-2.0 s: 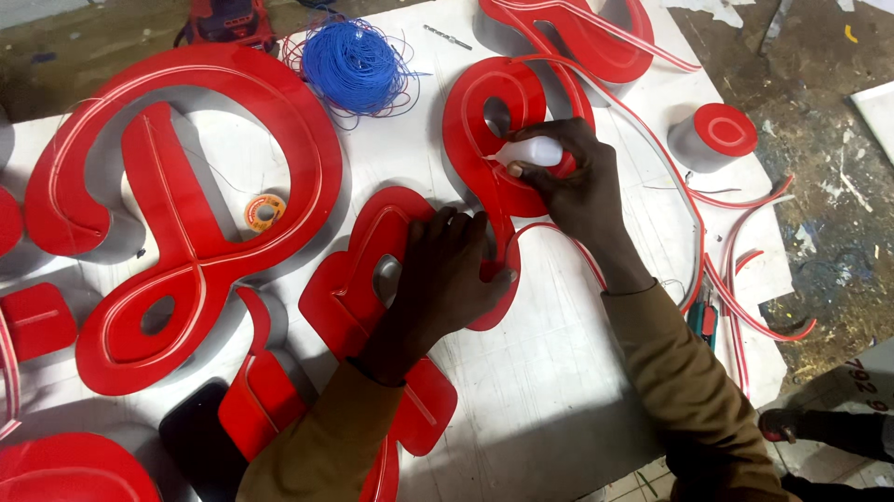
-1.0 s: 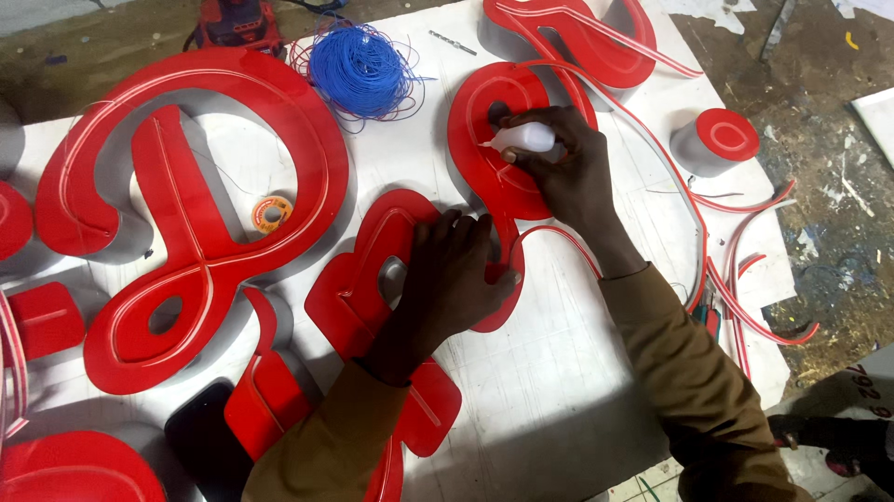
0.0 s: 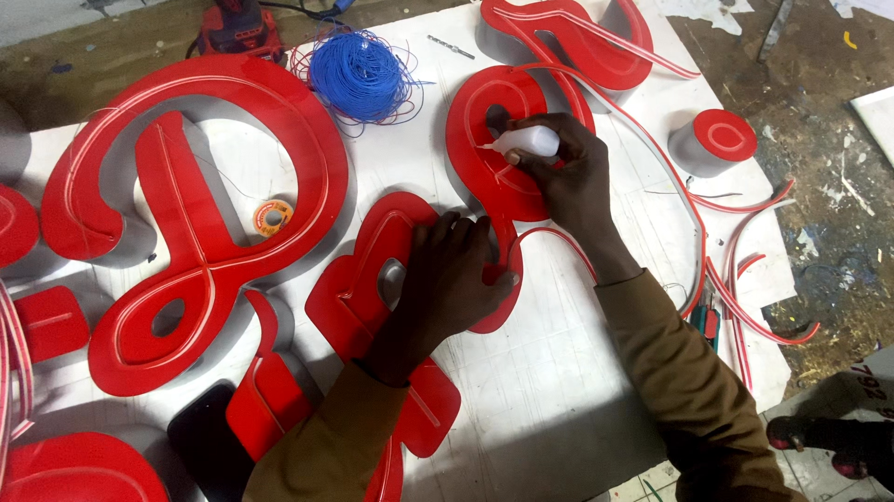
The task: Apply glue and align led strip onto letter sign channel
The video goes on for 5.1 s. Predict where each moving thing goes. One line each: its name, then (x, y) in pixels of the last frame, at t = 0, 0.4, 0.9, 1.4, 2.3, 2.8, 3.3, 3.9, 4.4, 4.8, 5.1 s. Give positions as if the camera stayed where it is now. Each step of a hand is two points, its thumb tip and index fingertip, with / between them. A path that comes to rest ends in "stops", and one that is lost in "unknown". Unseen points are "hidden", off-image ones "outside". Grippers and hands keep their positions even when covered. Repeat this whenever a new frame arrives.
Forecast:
small white glue bottle: (529, 142) (512, 122) (505, 89) (510, 102) (503, 70) (507, 68) (510, 64) (517, 59) (526, 54) (539, 50) (546, 50)
right hand: (504, 151)/(518, 125) (487, 132)/(495, 106) (482, 103)/(492, 88) (487, 117)/(501, 89) (480, 82)/(494, 58) (483, 81)/(496, 54) (484, 76)/(500, 52) (490, 70)/(507, 44) (503, 62)/(519, 38) (516, 53)/(528, 35) (526, 51)/(538, 35)

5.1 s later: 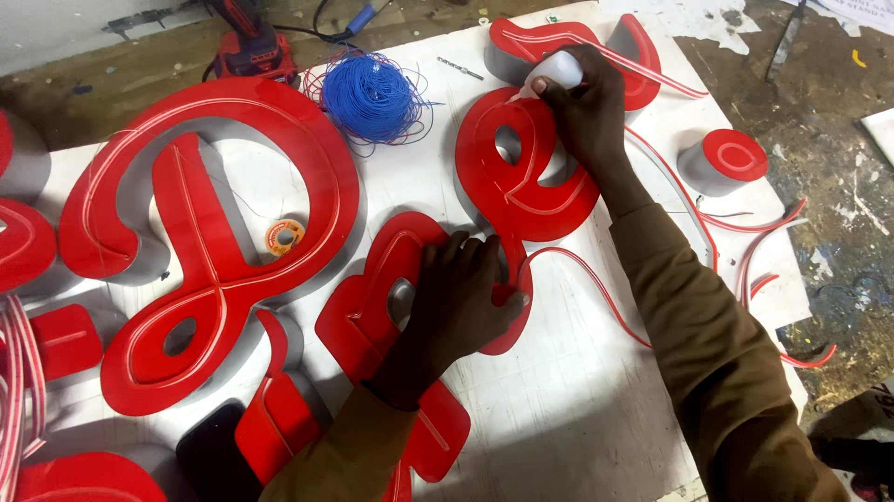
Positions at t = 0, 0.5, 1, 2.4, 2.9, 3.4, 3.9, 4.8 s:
small white glue bottle: (555, 72) (564, 78) (573, 80) (583, 111) (582, 124) (581, 131) (577, 143) (570, 161)
right hand: (534, 74)/(546, 59) (544, 81)/(556, 64) (553, 84)/(566, 66) (558, 123)/(579, 97) (558, 135)/(577, 107) (556, 144)/(577, 117) (556, 157)/(569, 130) (548, 175)/(560, 146)

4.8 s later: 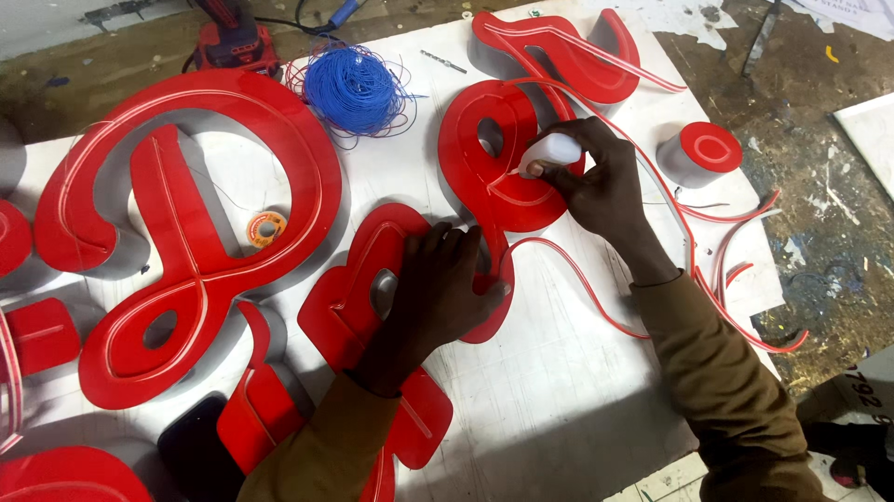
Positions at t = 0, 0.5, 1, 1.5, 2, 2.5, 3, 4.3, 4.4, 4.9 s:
small white glue bottle: (550, 153) (544, 158) (538, 162) (534, 163) (537, 164) (543, 168) (550, 171) (576, 176) (578, 176) (586, 174)
right hand: (529, 167)/(541, 139) (526, 173)/(536, 146) (518, 176)/(528, 149) (516, 179)/(523, 155) (518, 179)/(527, 155) (524, 183)/(533, 158) (527, 187)/(538, 158) (548, 191)/(561, 163) (552, 191)/(565, 163) (561, 188)/(574, 163)

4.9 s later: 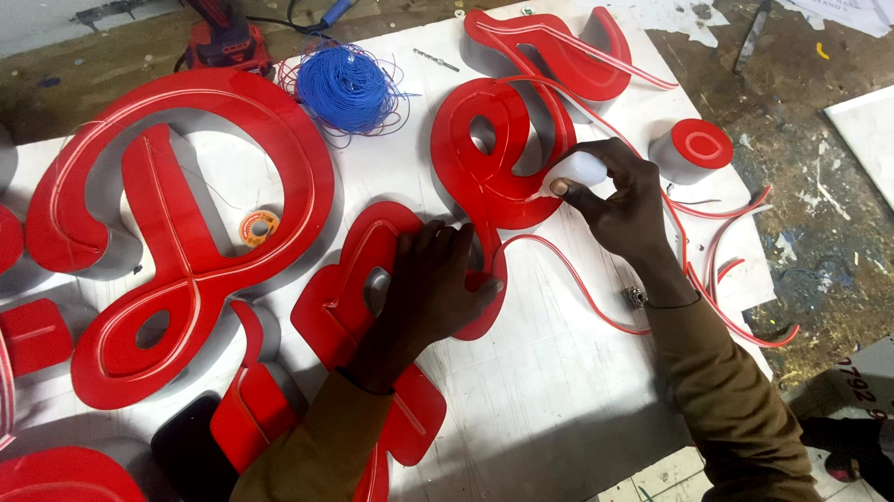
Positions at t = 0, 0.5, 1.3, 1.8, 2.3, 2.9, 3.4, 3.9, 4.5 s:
small white glue bottle: (577, 172) (590, 166) (602, 150) (611, 140) (615, 132) (620, 121) (620, 112) (617, 105) (617, 94)
right hand: (553, 185)/(565, 160) (565, 176)/(579, 157) (577, 158)/(592, 141) (585, 150)/(604, 132) (589, 139)/(605, 124) (593, 128)/(611, 111) (593, 118)/(611, 102) (592, 111)/(611, 95) (592, 102)/(610, 88)

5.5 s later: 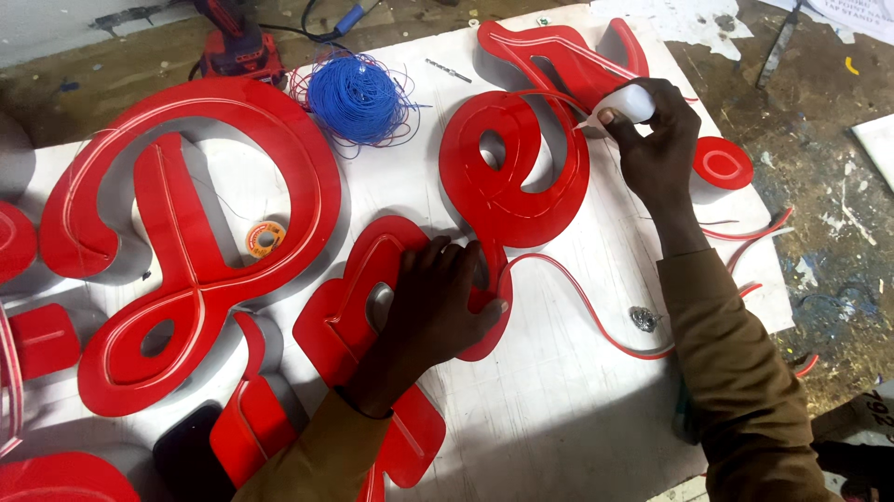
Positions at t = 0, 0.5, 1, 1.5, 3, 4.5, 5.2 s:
small white glue bottle: (624, 106) (649, 106) (517, 152) (387, 188) stops
long red and white LED strip: (570, 276) (570, 276) (570, 276) (570, 276) (524, 255) (523, 245) (531, 238)
left hand: (497, 304)/(480, 250) (501, 304)/(478, 249) (498, 301)/(477, 248) (500, 296)/(473, 290) (497, 300)/(474, 249) (489, 303)/(475, 284) (487, 290)/(479, 286)
right hand: (600, 110)/(620, 90) (635, 100)/(655, 99) (506, 183)/(516, 136) (391, 201)/(378, 177) (535, 257)/(531, 246) (528, 244)/(529, 230) (538, 242)/(535, 234)

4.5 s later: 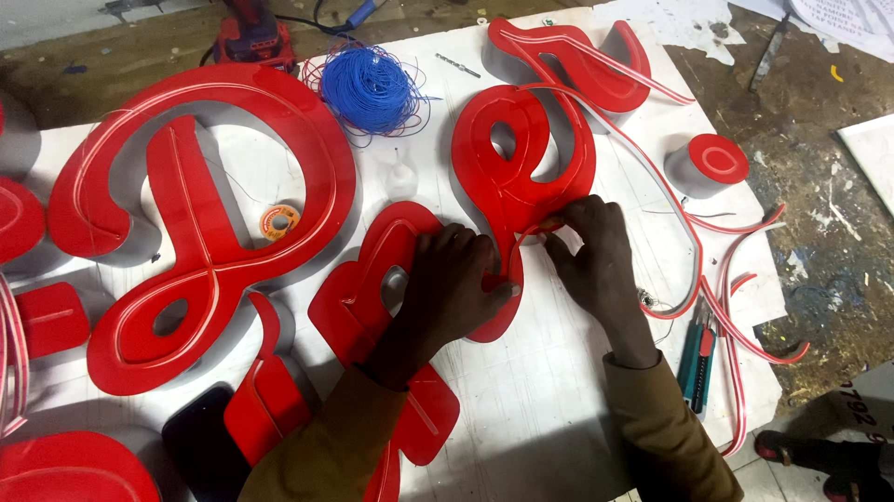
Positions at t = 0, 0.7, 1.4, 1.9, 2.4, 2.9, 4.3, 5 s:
long red and white LED strip: (536, 231) (544, 225) (534, 229) (516, 204) (514, 209) (508, 213) stops
left hand: (505, 285)/(490, 268) (502, 274)/(493, 271) (502, 276)/(508, 262) (500, 272)/(510, 269) (505, 273)/(510, 269) (503, 280)/(515, 273) (502, 255)/(514, 249) (498, 260)/(508, 264)
right hand: (542, 230)/(544, 215) (551, 228)/(548, 220) (544, 227)/(535, 225) (518, 204)/(504, 200) (512, 191)/(524, 186) (498, 193)/(486, 170) (501, 198)/(486, 165) (503, 199)/(490, 167)

